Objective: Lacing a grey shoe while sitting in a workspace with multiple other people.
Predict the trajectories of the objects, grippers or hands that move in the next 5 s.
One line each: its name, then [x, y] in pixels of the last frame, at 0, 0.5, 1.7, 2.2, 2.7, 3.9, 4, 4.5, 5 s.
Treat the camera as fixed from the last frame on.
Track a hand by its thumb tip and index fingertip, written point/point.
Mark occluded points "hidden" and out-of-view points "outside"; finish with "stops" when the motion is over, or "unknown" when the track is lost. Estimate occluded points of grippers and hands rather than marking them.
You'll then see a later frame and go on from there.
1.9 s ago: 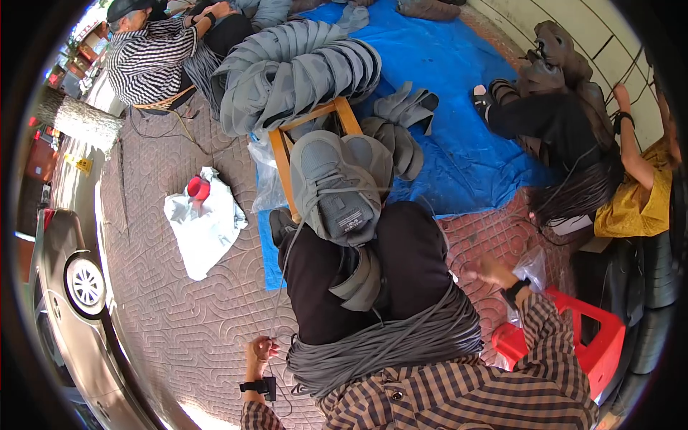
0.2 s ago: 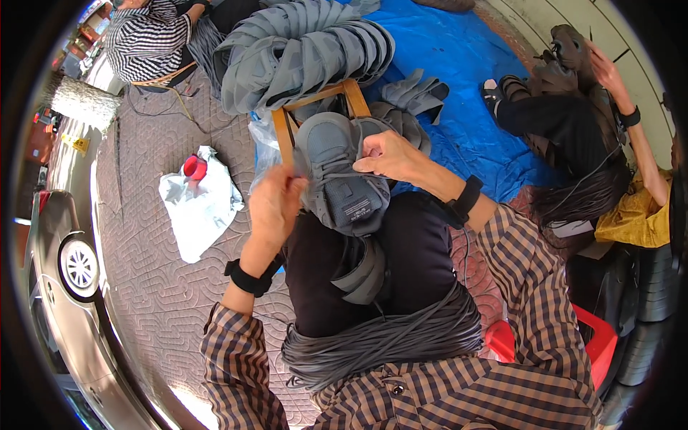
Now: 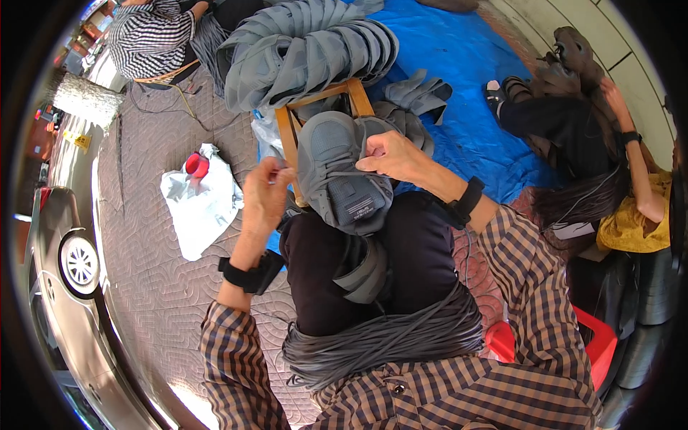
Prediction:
grey shoelace: [341, 172] [340, 173] [340, 169] [349, 172] [355, 188] [336, 176] [341, 180] [332, 179] [346, 175]
left hand: [285, 171]/[282, 172] [320, 179]/[312, 175] [322, 207]/[331, 195] [372, 269]/[370, 265] [324, 185]/[320, 175] [382, 224]/[389, 230] [360, 246]/[361, 249] [229, 273]/[226, 277] [333, 191]/[329, 179]
right hand: [357, 166]/[366, 165] [355, 166]/[365, 165] [374, 181]/[373, 176] [392, 283]/[386, 267] [444, 200]/[437, 217] [369, 171]/[363, 164] [378, 164]/[371, 156] [362, 177]/[370, 165] [384, 181]/[388, 178]

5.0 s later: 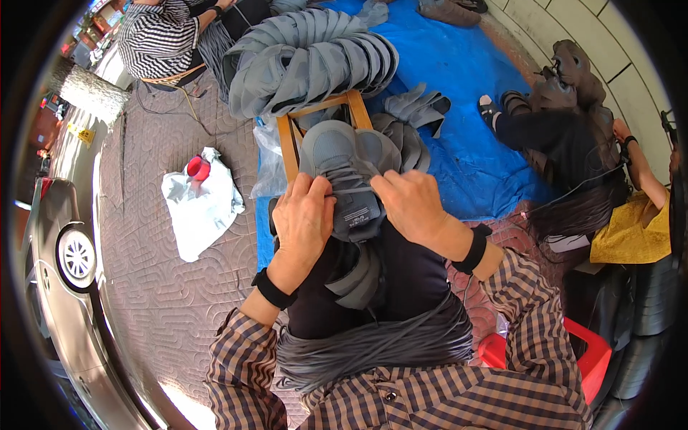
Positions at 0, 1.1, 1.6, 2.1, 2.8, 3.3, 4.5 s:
left hand: [332, 198]/[328, 187] [314, 201]/[314, 216] [250, 228]/[253, 223] [257, 319]/[260, 320] [299, 198]/[298, 202] [307, 200]/[303, 198] [309, 200]/[310, 195]
right hand: [380, 191]/[385, 189] [404, 199]/[405, 193] [494, 213]/[489, 209] [445, 207]/[443, 190] [363, 178]/[369, 170] [376, 190]/[378, 182] [386, 192]/[390, 183]

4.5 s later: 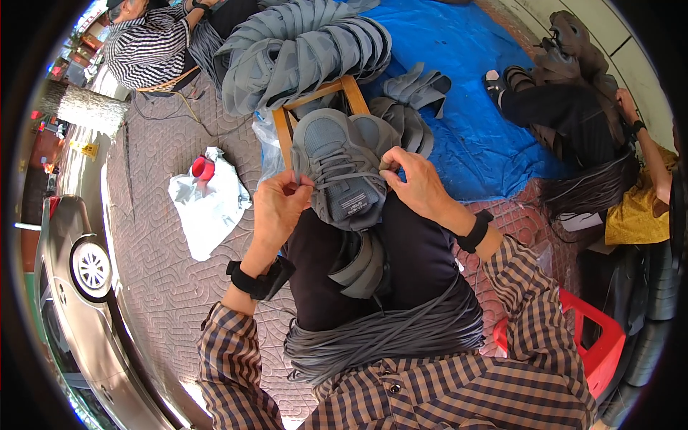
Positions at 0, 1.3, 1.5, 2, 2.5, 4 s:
left hand: [307, 191]/[307, 185] [326, 205]/[312, 201] [328, 203]/[328, 193] [368, 242]/[365, 236] [359, 184]/[359, 173] [354, 248]/[351, 239]
right hand: [385, 176]/[389, 167] [454, 219]/[452, 222] [389, 173]/[390, 170] [366, 160]/[371, 150] [366, 161]/[371, 143] [366, 178]/[362, 175]

